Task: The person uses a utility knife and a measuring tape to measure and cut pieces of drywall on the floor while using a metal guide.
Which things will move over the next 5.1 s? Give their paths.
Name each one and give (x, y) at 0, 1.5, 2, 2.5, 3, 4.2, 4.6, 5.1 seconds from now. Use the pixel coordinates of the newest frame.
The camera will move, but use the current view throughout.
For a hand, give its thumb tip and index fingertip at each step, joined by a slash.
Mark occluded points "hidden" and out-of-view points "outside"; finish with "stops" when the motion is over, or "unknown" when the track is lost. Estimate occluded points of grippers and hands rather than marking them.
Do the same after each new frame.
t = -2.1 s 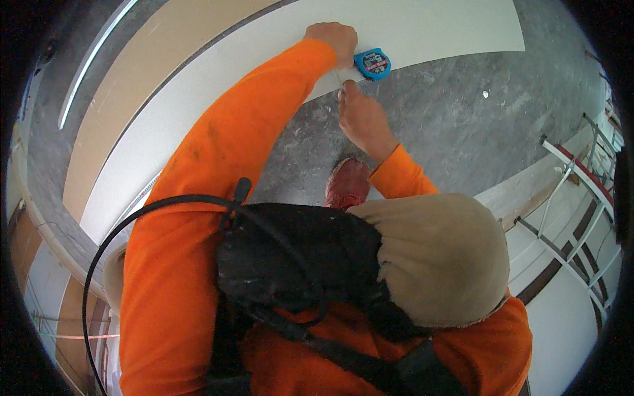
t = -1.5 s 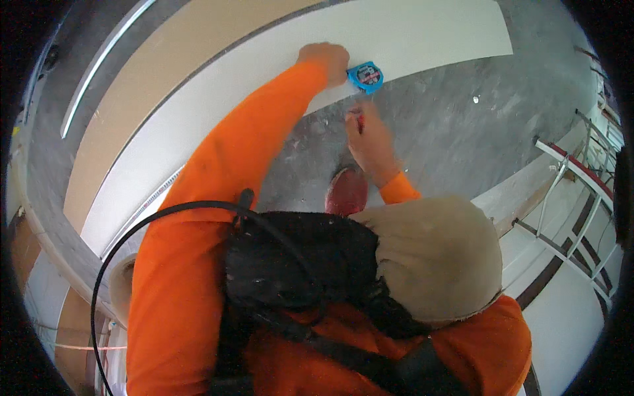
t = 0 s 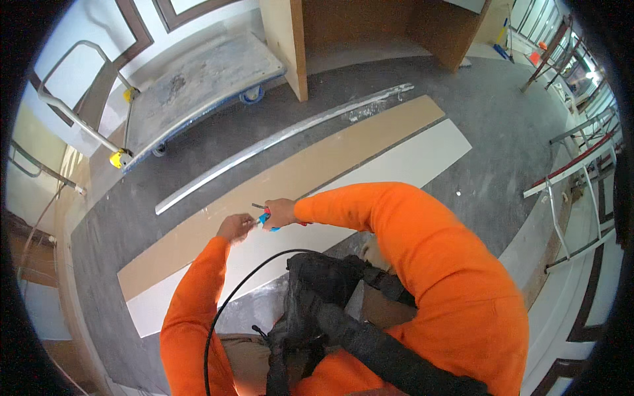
blue tape measure: (267, 221) hidden (209, 275) hidden hidden hidden hidden hidden
red utility knife: (267, 210) (308, 150) (331, 148) (358, 146) (405, 260) (401, 275) stops
long silver metal guide: (277, 137) (277, 137) (279, 140) (342, 143) (372, 232) (379, 227) stops
left hand: (254, 223)/(252, 225) (257, 250)/(248, 212) (262, 256)/(244, 220) (258, 258)/(248, 218) (265, 236)/(251, 207) (349, 203)/(332, 167) stops
right hand: (268, 227)/(270, 212) (315, 151)/(312, 149) (317, 125)/(310, 118) (362, 147)/(359, 139) (402, 264)/(407, 251) (397, 275)/(405, 263) stops

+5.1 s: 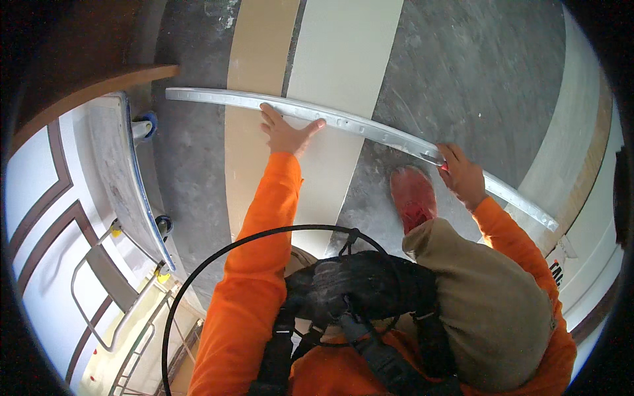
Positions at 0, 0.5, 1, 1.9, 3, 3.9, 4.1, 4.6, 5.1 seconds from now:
red utility knife: (443, 166) (443, 166) (444, 166) (444, 165) (445, 159) (419, 155) (419, 154) (419, 154) (339, 100)
long silver metal guide: (376, 132) (376, 131) (376, 132) (376, 131) (371, 129) (371, 131) (371, 131) (371, 131) (344, 120)
right hand: (442, 169)/(441, 146) (440, 170)/(441, 146) (441, 169)/(442, 148) (443, 168)/(442, 146) (434, 160)/(437, 136) (418, 157)/(410, 133) (421, 157)/(410, 133) (418, 156)/(411, 133) (342, 109)/(346, 100)

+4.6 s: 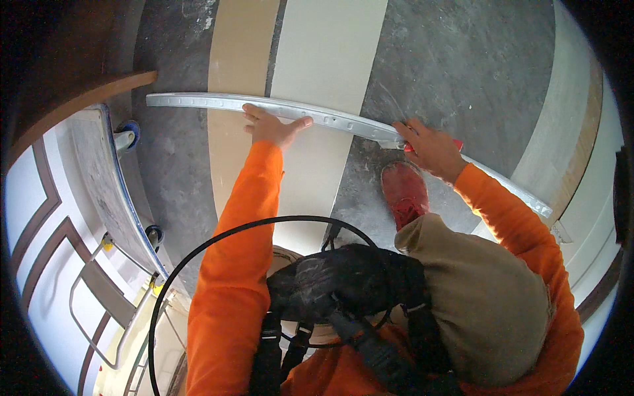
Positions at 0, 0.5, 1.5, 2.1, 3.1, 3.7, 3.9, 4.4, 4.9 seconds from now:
red utility knife: (409, 148) (324, 96) hidden (410, 130) hidden hidden hidden hidden (485, 70)
long silver metal guide: (359, 126) (324, 118) (329, 123) (355, 124) (370, 127) (393, 133) (397, 108) (479, 75) (480, 91)
white drywall strip with brown backing: (312, 144) (312, 144) (312, 144) (312, 144) (312, 144) (312, 144) (312, 144) (304, 125) (294, 152)
left hand: (308, 121)/(243, 108) (309, 120)/(243, 105) (314, 116)/(244, 103) (311, 115)/(245, 101) (312, 115)/(262, 93) (271, 153)/(250, 131) (266, 189)/(248, 167) (274, 198)/(258, 174) (282, 211)/(254, 192)
right hand: (409, 149)/(400, 126) (328, 105)/(331, 96) (305, 114)/(308, 101) (423, 136)/(422, 130) (421, 144)/(421, 124) (413, 148)/(421, 125) (429, 138)/(439, 111) (467, 82)/(484, 81) (469, 70)/(482, 70)

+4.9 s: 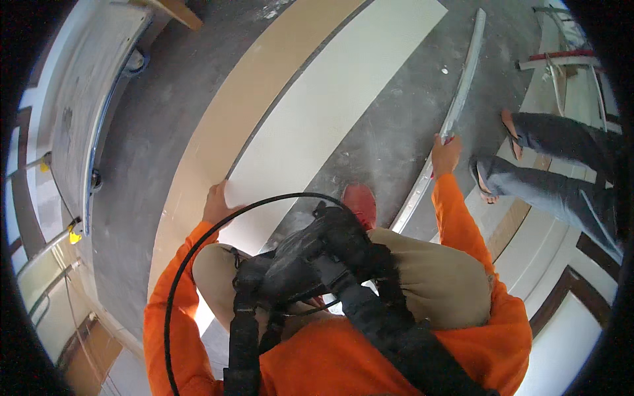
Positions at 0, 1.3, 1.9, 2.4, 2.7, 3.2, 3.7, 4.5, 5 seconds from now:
red utility knife: (447, 140) (348, 111) (358, 145) (356, 131) (358, 132) (358, 148) (359, 152) (309, 134) (299, 129)
white drywall strip with brown backing: (292, 148) (255, 133) (270, 159) (283, 142) (285, 140) (279, 155) (235, 186) (243, 205) (254, 208)
left hand: (244, 206)/(225, 180) (223, 231)/(218, 220) (210, 267)/(204, 270) (225, 293)/(229, 291) (220, 295)/(224, 291) (198, 314)/(200, 307) (151, 344)/(151, 334) (212, 387)/(221, 380) (249, 169)/(221, 164)
right hand: (435, 137)/(444, 140) (342, 73)/(341, 77) (342, 115)/(346, 116) (344, 106)/(348, 110) (344, 108)/(347, 111) (337, 125)/(342, 129) (349, 146)/(352, 149) (304, 139)/(309, 135) (295, 137)/(300, 132)

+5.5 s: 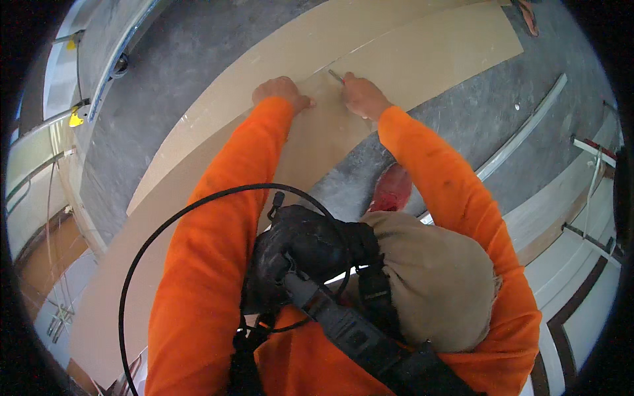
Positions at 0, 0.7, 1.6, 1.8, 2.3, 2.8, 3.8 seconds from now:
red utility knife: (341, 80) (337, 79) (347, 89) (357, 105) (384, 140) (371, 126) (418, 131)
white drywall strip with brown backing: (302, 148) (301, 154) (304, 153) (301, 156) (297, 155) (290, 161) (213, 185)
left hand: (312, 106)/(285, 96) (312, 104)/(285, 94) (311, 102)/(284, 91) (310, 101)/(284, 93) (309, 102)/(284, 92) (307, 102)/(282, 92) (337, 86)/(307, 71)
right hand: (348, 94)/(351, 88) (343, 86)/(346, 82) (352, 99)/(356, 94) (362, 114)/(367, 108) (388, 150)/(393, 145) (376, 135)/(380, 128) (413, 109)/(416, 116)

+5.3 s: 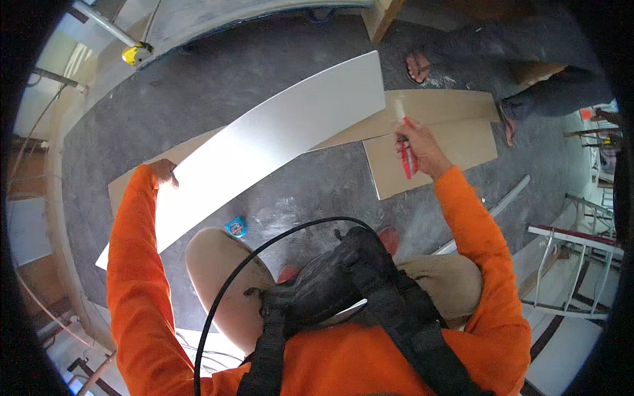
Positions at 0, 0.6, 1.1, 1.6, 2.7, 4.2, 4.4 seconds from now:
blue tape measure: (236, 227) (236, 227) (236, 227) (236, 227) (236, 227) (304, 125) (344, 124)
red utility knife: (406, 148) (359, 176) (220, 142) (230, 143) (221, 169) (333, 128) (369, 112)
white drywall strip with brown backing: (248, 148) (245, 151) (229, 186) stops
left hand: (176, 189)/(181, 175) (194, 165)/(189, 149) (190, 128)/(222, 113) (214, 134)/(241, 124) (184, 139)/(202, 131) (311, 140)/(314, 122) (341, 141)/(342, 136)
right hand: (396, 130)/(397, 131) (350, 175)/(349, 164) (203, 143)/(207, 125) (242, 150)/(228, 136) (213, 166)/(209, 147) (320, 119)/(320, 134) (357, 120)/(360, 130)

